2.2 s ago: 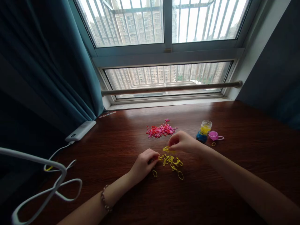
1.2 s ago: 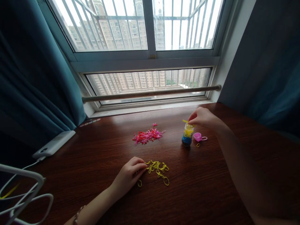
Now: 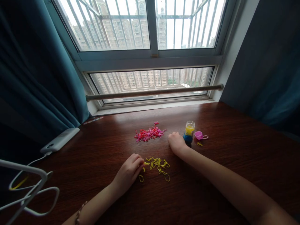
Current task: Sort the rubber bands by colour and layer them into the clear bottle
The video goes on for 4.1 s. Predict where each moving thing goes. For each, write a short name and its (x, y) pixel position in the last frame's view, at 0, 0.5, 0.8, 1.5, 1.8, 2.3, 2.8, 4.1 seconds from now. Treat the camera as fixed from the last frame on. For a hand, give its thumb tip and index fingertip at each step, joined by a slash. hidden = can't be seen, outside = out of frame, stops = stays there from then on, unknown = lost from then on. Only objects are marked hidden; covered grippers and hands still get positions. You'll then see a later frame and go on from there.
bunch of yellow rubber bands: (200, 144) (200, 144) (200, 144) (200, 144) (200, 144) (200, 144) (200, 144) (202, 132)
right hand: (173, 138)/(171, 139) (171, 145)/(168, 146) (169, 153)/(166, 153) (169, 153)/(165, 154) (168, 154)/(165, 154) (167, 153)/(165, 154) (168, 154)/(167, 153) (203, 132)/(204, 136)

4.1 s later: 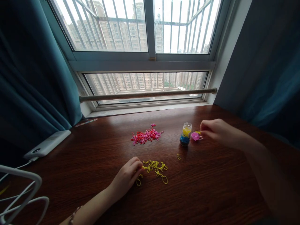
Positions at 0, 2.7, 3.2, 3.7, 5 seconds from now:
bunch of yellow rubber bands: hidden hidden (162, 167) (157, 170) (188, 121)
left hand: (142, 169)/(142, 171) (189, 121)/(191, 122) (154, 153)/(154, 151) unknown

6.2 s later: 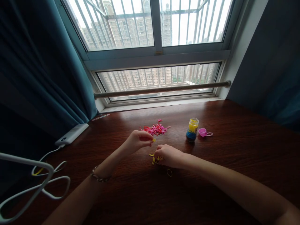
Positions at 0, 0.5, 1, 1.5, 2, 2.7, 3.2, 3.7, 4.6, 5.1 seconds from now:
bunch of yellow rubber bands: (153, 141) (186, 114) (194, 117) (194, 120) hidden hidden hidden hidden hidden hidden
bunch of yellow rubber bands: (158, 159) (156, 158) (156, 156) (157, 155) (158, 153) (194, 118) (193, 120) (194, 120) hidden hidden
bunch of yellow rubber bands: (152, 158) (152, 158) (152, 158) (152, 158) (152, 158) (152, 158) hidden hidden (163, 142) (194, 120)
left hand: (154, 143)/(154, 141) (184, 115)/(186, 116) (195, 117)/(198, 118) (195, 117)/(198, 119) (186, 115)/(187, 116) (148, 159)/(151, 153) (153, 164)/(156, 155) (153, 158)/(155, 160) (163, 143)/(165, 143) (196, 118)/(197, 118)
right hand: (159, 164)/(155, 160) (159, 159)/(158, 159) (160, 159)/(159, 159) (160, 160)/(159, 160) (163, 154)/(160, 154) (194, 117)/(192, 115) (194, 116)/(192, 114) (198, 113)/(193, 115) (198, 116)/(195, 115) (195, 130)/(192, 126)

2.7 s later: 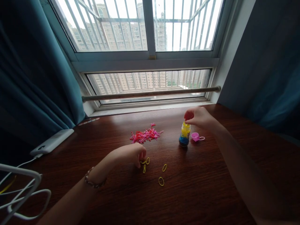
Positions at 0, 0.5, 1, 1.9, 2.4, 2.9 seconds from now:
bunch of yellow rubber bands: (144, 166) hidden hidden (155, 149) (186, 126) (184, 127)
left hand: (139, 168)/(143, 161) (144, 174)/(148, 163) (144, 166)/(146, 169) (155, 151)/(156, 150) (188, 123)/(189, 123) (187, 125)/(186, 123)
right hand: (186, 122)/(184, 120) (186, 121)/(184, 119) (190, 119)/(186, 120) (190, 122)/(188, 121) (187, 136)/(184, 131) (186, 135)/(184, 131)

